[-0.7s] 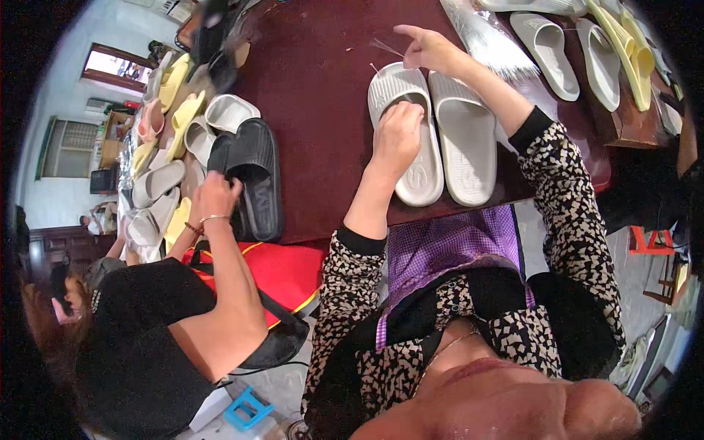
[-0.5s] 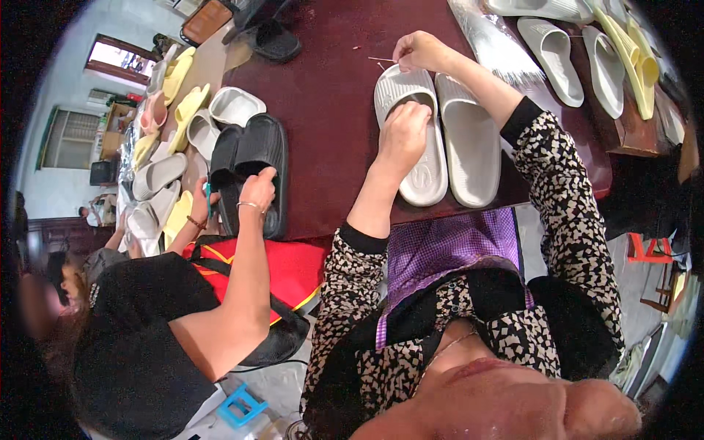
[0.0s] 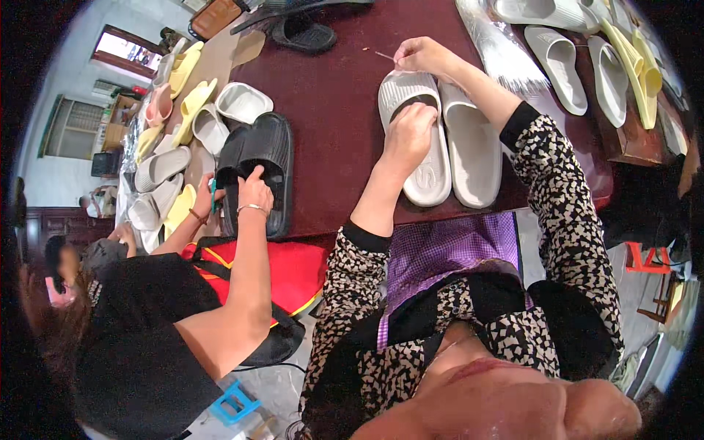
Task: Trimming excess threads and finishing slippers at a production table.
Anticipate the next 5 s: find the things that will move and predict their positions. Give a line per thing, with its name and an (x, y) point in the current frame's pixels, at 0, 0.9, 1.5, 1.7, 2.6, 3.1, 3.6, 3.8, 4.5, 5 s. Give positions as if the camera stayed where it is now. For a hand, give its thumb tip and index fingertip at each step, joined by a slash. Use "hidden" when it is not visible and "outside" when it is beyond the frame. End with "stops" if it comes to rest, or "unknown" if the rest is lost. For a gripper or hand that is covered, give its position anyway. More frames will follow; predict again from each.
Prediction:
light grey slipper: (418, 143) (413, 153) (413, 155) (413, 155) (417, 156) stops
thin plastic loop fastener: (387, 58) (417, 63) (410, 81) (410, 81) (410, 82) (410, 82) (411, 83) (411, 83) (411, 89) (410, 92)
left hand: (432, 119)/(435, 115) (405, 83)/(406, 82) (401, 81)/(402, 81) (401, 80)/(401, 80) (400, 81)/(400, 82) (400, 83)/(399, 84) (400, 84)/(398, 84) (400, 85)/(399, 84) (402, 90)/(401, 87) (402, 93)/(403, 90)
right hand: (398, 65)/(395, 65) (426, 73)/(423, 73) (425, 88)/(423, 87) (425, 88)/(423, 88) (426, 93)/(425, 92) (425, 94)/(425, 93) (426, 92)/(425, 91) (425, 92)/(424, 92) (421, 93)/(422, 93) (419, 94)/(418, 94)

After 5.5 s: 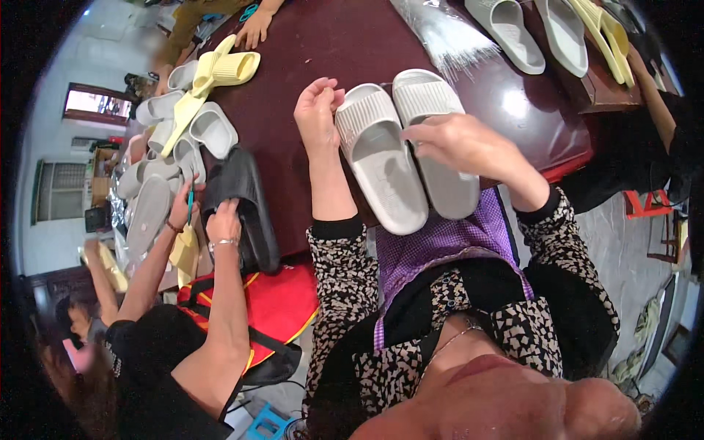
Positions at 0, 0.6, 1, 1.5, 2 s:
light grey slipper: (381, 158) (458, 93) hidden hidden hidden
light grey slipper: (438, 145) (512, 70) hidden hidden hidden
left hand: (330, 86)/(328, 80) (321, 98)/(319, 93) (338, 92)/(340, 88) (361, 95)/(363, 93) (366, 99)/(368, 97)
right hand: (422, 147)/(408, 130) (481, 69)/(484, 64) outside (485, 58)/(487, 51) (478, 55)/(479, 49)

